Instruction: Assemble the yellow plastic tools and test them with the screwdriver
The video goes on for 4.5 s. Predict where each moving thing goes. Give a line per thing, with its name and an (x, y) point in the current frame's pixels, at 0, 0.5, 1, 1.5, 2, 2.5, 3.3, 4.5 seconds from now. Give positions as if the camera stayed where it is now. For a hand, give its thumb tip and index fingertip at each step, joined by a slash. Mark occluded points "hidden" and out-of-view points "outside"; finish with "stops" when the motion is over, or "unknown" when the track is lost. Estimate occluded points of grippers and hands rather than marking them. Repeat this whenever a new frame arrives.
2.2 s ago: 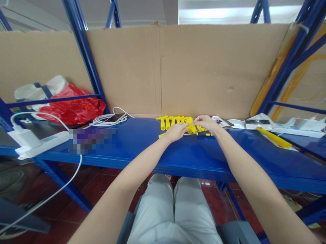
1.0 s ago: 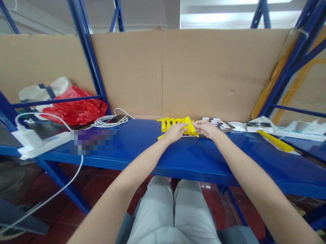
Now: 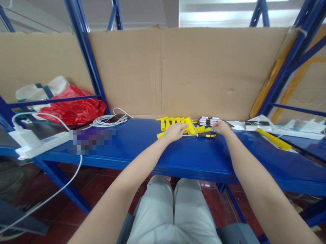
right hand: (213, 127)/(212, 130) (215, 130)/(216, 131) (213, 134)/(213, 134) (215, 133)/(211, 134) (214, 133)/(213, 134) (192, 123)/(193, 125) (192, 125)/(189, 126) (187, 121)/(188, 123)

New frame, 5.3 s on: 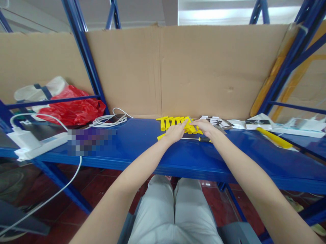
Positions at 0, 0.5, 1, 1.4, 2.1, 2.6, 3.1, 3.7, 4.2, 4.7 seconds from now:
yellow plastic T-shaped scraper: (177, 129) (175, 120) (171, 134) stops
left hand: (183, 129)/(187, 120) (178, 121)/(180, 112) (179, 128)/(179, 125) (181, 130)/(181, 127) stops
right hand: (185, 122)/(190, 124) (210, 120)/(208, 121) unknown

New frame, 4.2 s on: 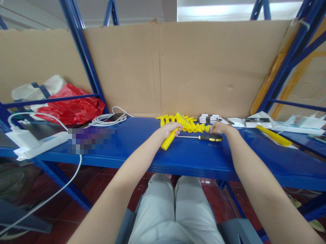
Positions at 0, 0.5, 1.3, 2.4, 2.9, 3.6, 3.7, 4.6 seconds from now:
yellow plastic T-shaped scraper: (172, 134) (172, 134) (179, 132) (178, 134) (178, 134) (177, 133) stops
left hand: (182, 128)/(182, 125) (182, 128)/(181, 125) (188, 125)/(188, 123) (187, 125)/(186, 123) (187, 125)/(187, 123) (185, 124)/(185, 121) (184, 123)/(182, 121) (180, 122)/(179, 120)
right hand: (211, 133)/(210, 135) (211, 131)/(211, 133) (191, 119)/(194, 119) (187, 119)/(191, 120) stops

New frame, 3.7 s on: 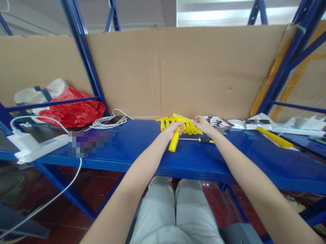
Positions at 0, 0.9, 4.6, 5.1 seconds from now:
black and yellow screwdriver: (202, 140) hidden hidden (225, 111)

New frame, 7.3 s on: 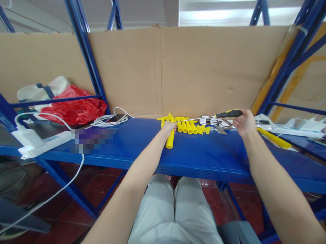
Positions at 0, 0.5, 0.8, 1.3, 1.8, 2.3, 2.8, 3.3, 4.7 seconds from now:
right hand: (240, 109)/(243, 115) (238, 106)/(240, 113) (239, 109)/(243, 114) (239, 106)/(239, 112) (240, 109)/(241, 112) (237, 106)/(240, 112) (237, 105)/(238, 111) unknown

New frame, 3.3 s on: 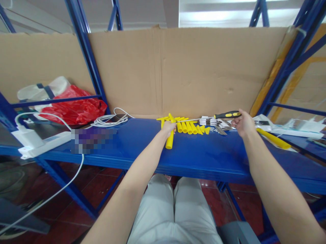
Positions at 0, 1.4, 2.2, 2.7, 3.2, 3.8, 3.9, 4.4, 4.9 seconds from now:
black and yellow screwdriver: hidden (216, 114) (217, 116) (217, 115) (216, 114) (219, 117) (220, 118) (216, 120) (208, 123)

